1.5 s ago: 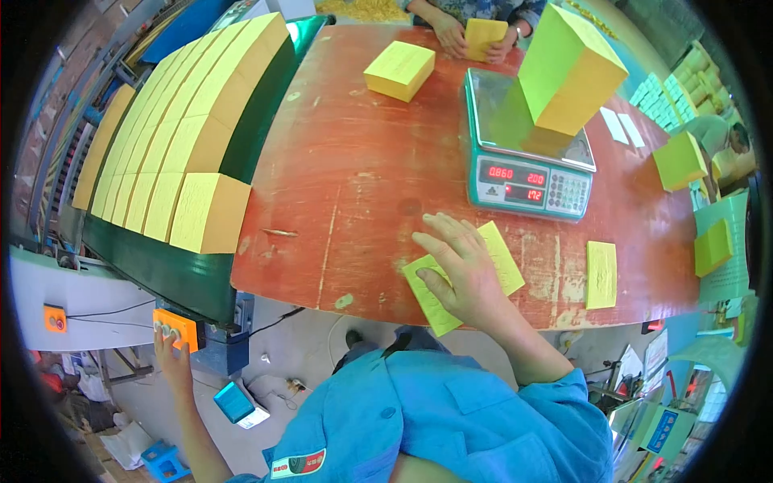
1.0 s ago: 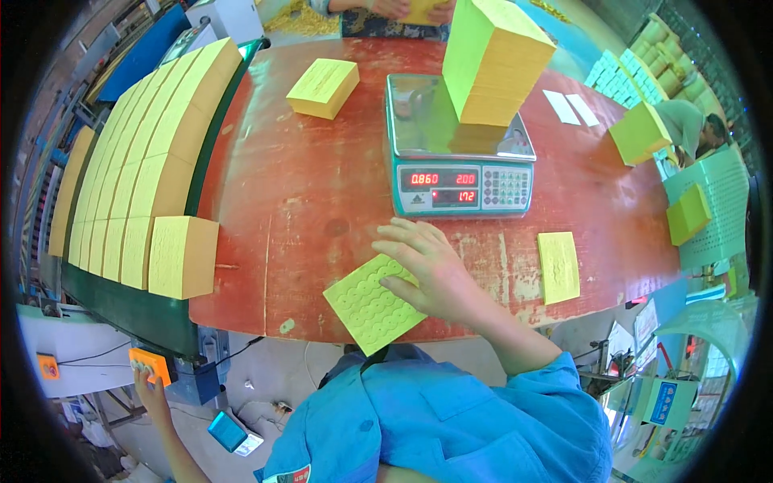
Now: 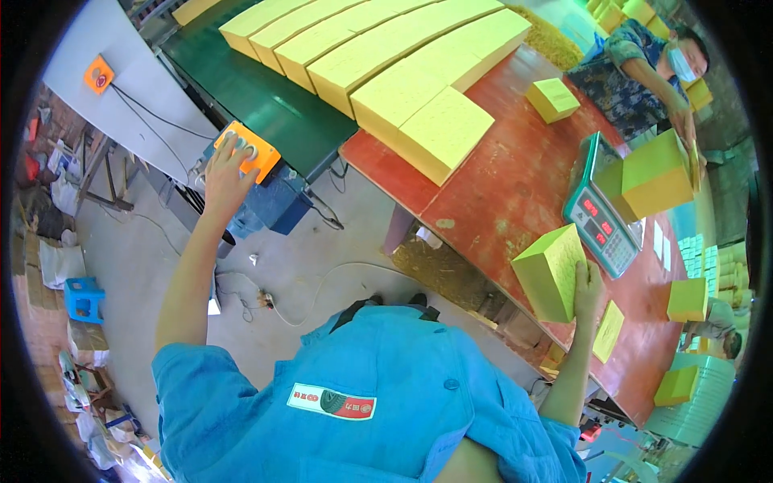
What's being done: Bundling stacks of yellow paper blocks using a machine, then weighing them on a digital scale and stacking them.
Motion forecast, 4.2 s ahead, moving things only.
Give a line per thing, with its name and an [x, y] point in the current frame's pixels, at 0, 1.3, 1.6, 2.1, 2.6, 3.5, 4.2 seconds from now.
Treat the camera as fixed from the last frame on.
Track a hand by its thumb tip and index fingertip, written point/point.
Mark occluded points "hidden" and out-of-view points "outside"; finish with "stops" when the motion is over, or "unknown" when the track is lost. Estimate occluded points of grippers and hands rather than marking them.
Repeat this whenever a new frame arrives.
thick yellow paper block: [550, 273] [555, 277] [554, 278] [534, 282] [554, 308] [561, 315] [574, 301]
thick yellow paper block: [444, 134] [444, 134] [444, 134] [444, 134] [444, 134] [532, 223] [532, 225]
left hand: [253, 173]/[247, 152] [489, 286]/[488, 271] [545, 270]/[534, 255] [520, 275]/[514, 258] [552, 228]/[552, 179] [521, 259]/[539, 221] [565, 300]/[558, 291]
right hand: [582, 265]/[583, 263] [576, 283]/[574, 286] [573, 314]/[559, 310] [527, 335]/[515, 322] [555, 357]/[542, 345] [524, 347]/[510, 340] [564, 351]/[555, 340]

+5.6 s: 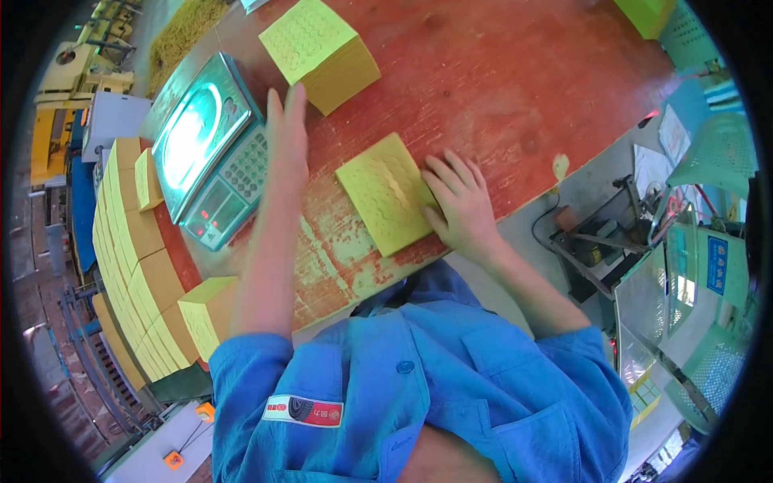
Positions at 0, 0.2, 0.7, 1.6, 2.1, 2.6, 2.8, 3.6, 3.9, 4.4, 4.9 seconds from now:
thin stack of yellow paper: [389, 193] [404, 228] [475, 232] [401, 205] [360, 215] [369, 195] [366, 184] [294, 25] [305, 32] [304, 34] hidden
left hand: [305, 91]/[282, 90] [375, 240]/[343, 202] [406, 239]/[388, 199] [369, 231]/[369, 221] [353, 221]/[358, 208] [359, 219]/[365, 206] [356, 211]/[361, 201] [266, 46]/[271, 52] [276, 51]/[277, 58] [287, 54]/[292, 59] [207, 357]/[204, 352]
right hand: [432, 205]/[429, 173] [446, 246]/[446, 216] [489, 252]/[478, 235] [432, 216]/[427, 198] [417, 240]/[408, 220] [421, 203]/[415, 190] [413, 184]/[408, 173] [319, 5]/[320, 2] [331, 16]/[332, 14] [341, 17]/[342, 13] [333, 239]/[327, 239]

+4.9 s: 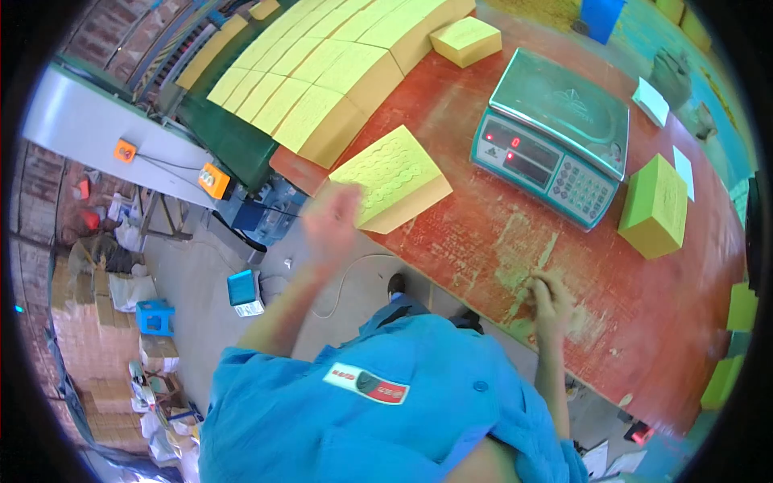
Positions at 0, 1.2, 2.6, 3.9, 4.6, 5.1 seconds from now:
thick yellow paper block: [391, 179] [574, 77] [550, 98] stops
thick yellow paper block: [321, 127] [321, 127] [349, 187] [583, 19] [570, 25] [574, 26]
left hand: [356, 194]/[359, 187] [556, 109]/[580, 114] [306, 201]/[288, 156] outside/[557, 10] outside/[550, 21] outside/[542, 19]
right hand: [538, 282]/[532, 275] [583, 117]/[626, 87] [369, 183]/[383, 163] [613, 45]/[596, 55] [604, 60]/[590, 73] [601, 71]/[591, 83]

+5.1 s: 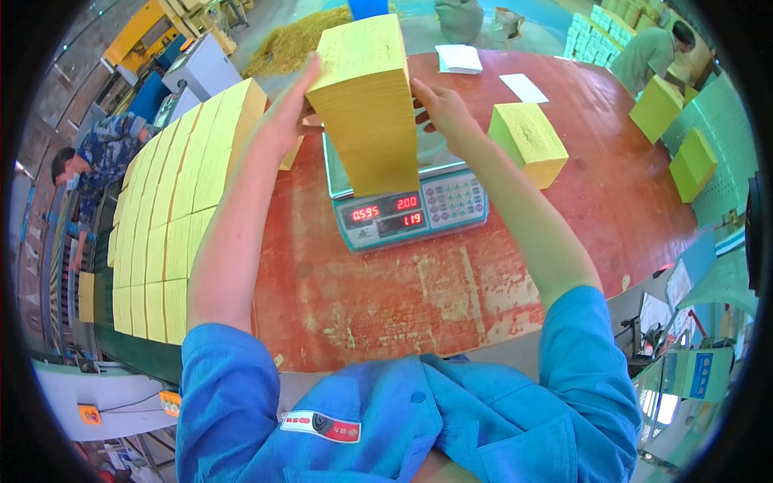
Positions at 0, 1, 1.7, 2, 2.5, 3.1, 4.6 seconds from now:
thick yellow paper block: [361, 80] [357, 178] stops
teal digital scale: [406, 192] [405, 174] [405, 233] [407, 269] stops
left hand: [323, 58]/[331, 79] [329, 160]/[340, 161] [326, 205]/[336, 208] [323, 243]/[335, 241] [261, 256]/[267, 244] [240, 246]/[240, 223] [228, 247]/[230, 241]
right hand: [407, 88]/[406, 102] [464, 132]/[453, 130] [478, 181]/[471, 171] [486, 217]/[478, 201] [541, 253]/[537, 240] [532, 264]/[538, 252] [525, 280]/[521, 265]

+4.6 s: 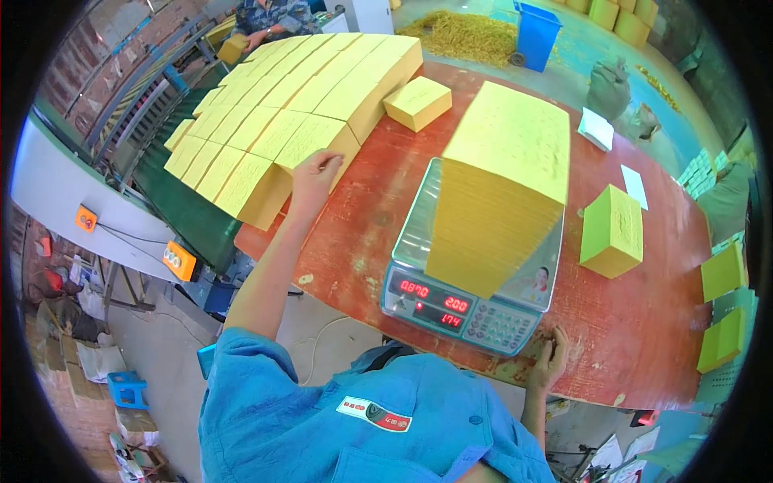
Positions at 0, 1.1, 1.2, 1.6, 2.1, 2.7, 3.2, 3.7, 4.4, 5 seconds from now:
thin stack of yellow paper: hidden [445, 100] [445, 100] [446, 97] [400, 108] [346, 311] [366, 271] [535, 83] [526, 119] [527, 124]
left hand: [336, 159]/[339, 156] [459, 139]/[447, 113] [459, 131]/[453, 113] [449, 119]/[446, 116] [386, 99]/[384, 102] [348, 360]/[349, 355] [299, 283]/[322, 251] [478, 53]/[481, 71] [474, 96]/[464, 116] [480, 100]/[466, 120]
right hand: [550, 345]/[556, 330] [553, 348]/[559, 338] [555, 349]/[560, 340] [556, 350]/[563, 341] [557, 349]/[564, 339] [373, 303]/[346, 299] [385, 318]/[370, 264] [575, 85]/[566, 83] [559, 127]/[565, 117] [563, 137]/[575, 123]

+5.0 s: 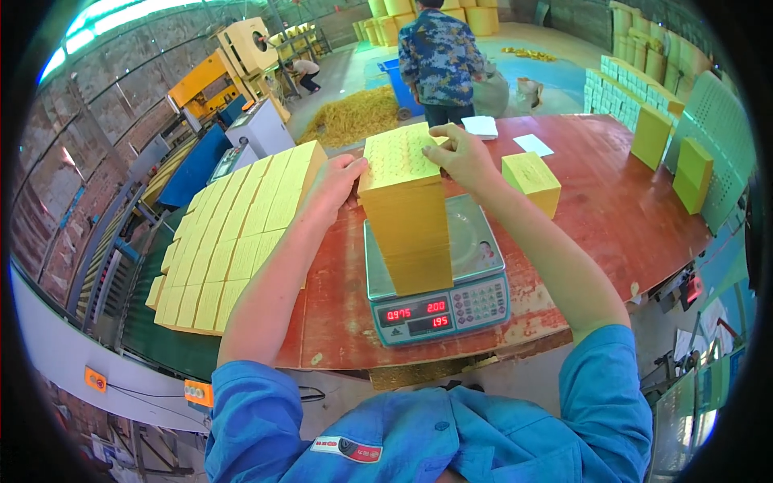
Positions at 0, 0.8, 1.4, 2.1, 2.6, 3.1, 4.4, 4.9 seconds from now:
left hand: [366, 161]/[364, 178] [301, 237]/[296, 229] [341, 85]/[359, 57] [362, 74]/[369, 44] [355, 75]/[364, 48] [350, 79]/[359, 50] [402, 165]/[360, 131] [418, 180]/[381, 145]
right hand: [426, 149]/[432, 135] [521, 232]/[517, 226] [563, 305]/[563, 294] stops

